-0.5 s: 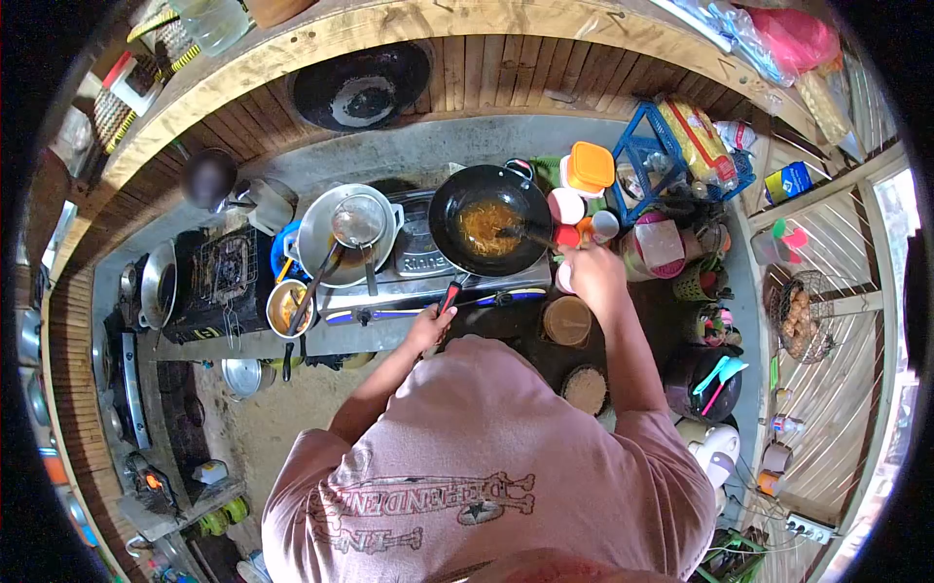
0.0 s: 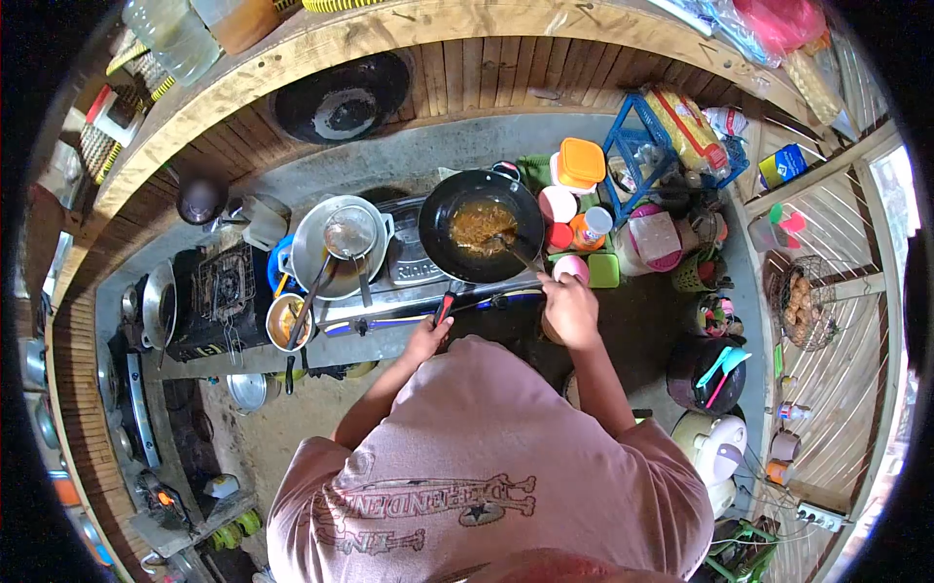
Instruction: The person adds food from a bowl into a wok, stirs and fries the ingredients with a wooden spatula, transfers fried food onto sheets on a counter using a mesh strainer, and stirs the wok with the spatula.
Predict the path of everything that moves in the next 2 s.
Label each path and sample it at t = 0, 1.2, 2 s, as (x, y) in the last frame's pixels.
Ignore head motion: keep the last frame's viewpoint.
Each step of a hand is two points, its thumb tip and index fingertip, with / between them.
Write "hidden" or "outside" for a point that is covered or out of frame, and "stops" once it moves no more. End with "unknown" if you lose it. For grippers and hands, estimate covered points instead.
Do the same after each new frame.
wooden spatula: (525, 259) (548, 254) (535, 252)
right hand: (554, 287)/(544, 274) (582, 277)/(575, 266) (577, 276)/(569, 263)

